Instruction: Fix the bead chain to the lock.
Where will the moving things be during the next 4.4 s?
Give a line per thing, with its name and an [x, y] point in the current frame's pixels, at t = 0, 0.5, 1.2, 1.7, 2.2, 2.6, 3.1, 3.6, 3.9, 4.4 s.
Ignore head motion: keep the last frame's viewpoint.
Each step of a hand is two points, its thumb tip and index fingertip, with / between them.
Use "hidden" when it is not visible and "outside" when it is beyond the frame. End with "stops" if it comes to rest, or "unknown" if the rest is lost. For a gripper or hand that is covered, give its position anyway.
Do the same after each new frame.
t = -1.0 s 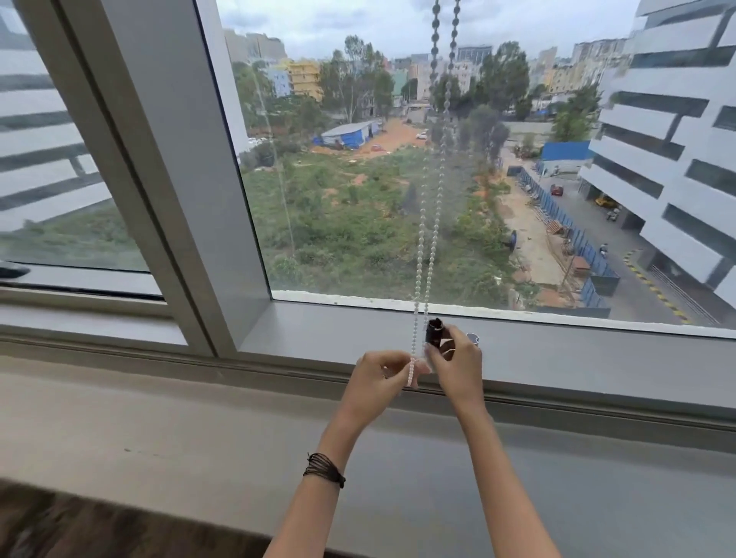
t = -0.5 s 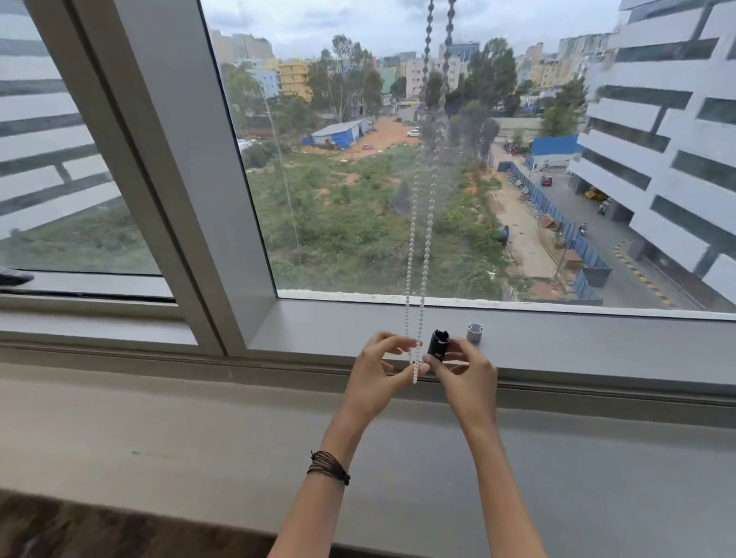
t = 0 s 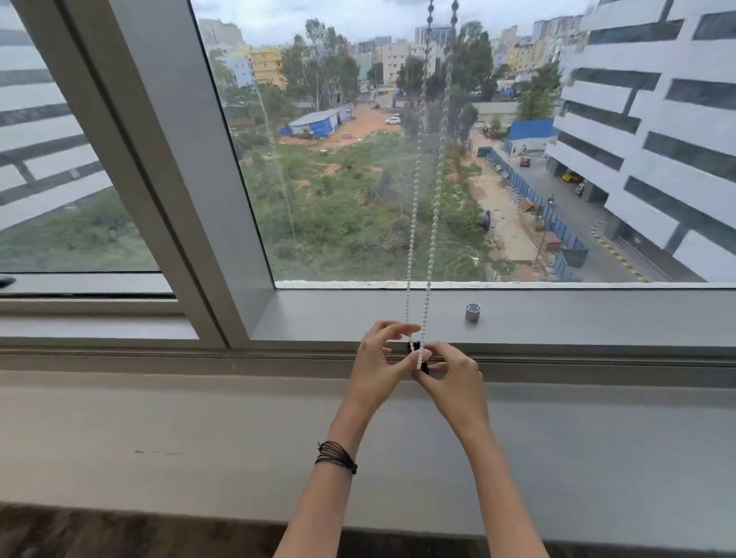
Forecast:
black cylindrical lock body: [419, 356] [417, 354] [429, 341] [427, 332] [428, 333] [424, 335] [420, 340] [411, 343] [407, 343] [409, 355]
small silver lock cap: [471, 312] [471, 312] [471, 312] [473, 309] [443, 289] [437, 294] [432, 299] [418, 321] [407, 322] [405, 331]
left hand: [430, 348]/[424, 328] [437, 361]/[429, 333] [441, 346]/[438, 321] [436, 336]/[433, 311] [437, 335]/[434, 310] [435, 335]/[431, 309] [432, 341]/[429, 313] [423, 340]/[426, 315] [425, 342]/[424, 305] [422, 351]/[421, 308]
right hand: [408, 366]/[413, 354] [409, 367]/[413, 351] [429, 363]/[444, 342] [472, 312]/[468, 298] [440, 292]/[439, 276] [436, 299]/[430, 282] [433, 298]/[433, 298] [415, 324]/[407, 309] [406, 326]/[409, 317] [409, 338]/[409, 334]

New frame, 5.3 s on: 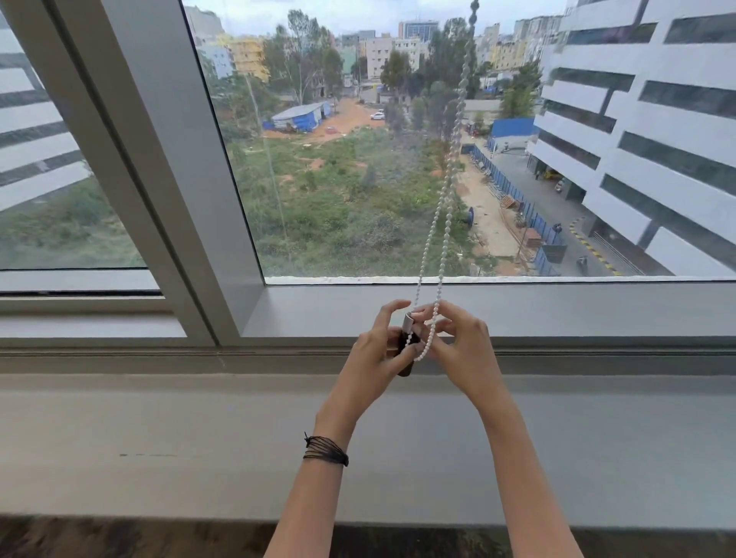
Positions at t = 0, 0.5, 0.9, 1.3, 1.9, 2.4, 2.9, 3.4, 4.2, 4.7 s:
white bead chain: [432, 228] [420, 228] [432, 228] [431, 227] [404, 228] [425, 228] [437, 227] [426, 230] stops
black cylindrical lock body: [407, 349] [405, 349] [406, 346] [407, 346] [410, 348] [410, 349] [416, 351] [419, 370] [422, 379] [423, 377]
small silver lock cap: [409, 323] [409, 322] [411, 323] [411, 324] [414, 326] [414, 327] [414, 322] [415, 342] [425, 356] [425, 355]
left hand: [421, 342]/[415, 304] [417, 343]/[405, 307] [420, 337]/[406, 301] [416, 338]/[411, 304] [428, 338]/[412, 300] [423, 336]/[411, 306] [428, 339]/[420, 318] [426, 346]/[417, 343] [421, 348]/[427, 348] [419, 345]/[424, 346]
right hand: [414, 321]/[416, 321] [414, 322]/[419, 324] [413, 324]/[416, 321] [413, 327]/[418, 327] [419, 329]/[420, 329] [416, 331]/[418, 328] [426, 343]/[423, 315] [414, 369]/[421, 339] [419, 377]/[419, 357] [420, 374]/[421, 357]

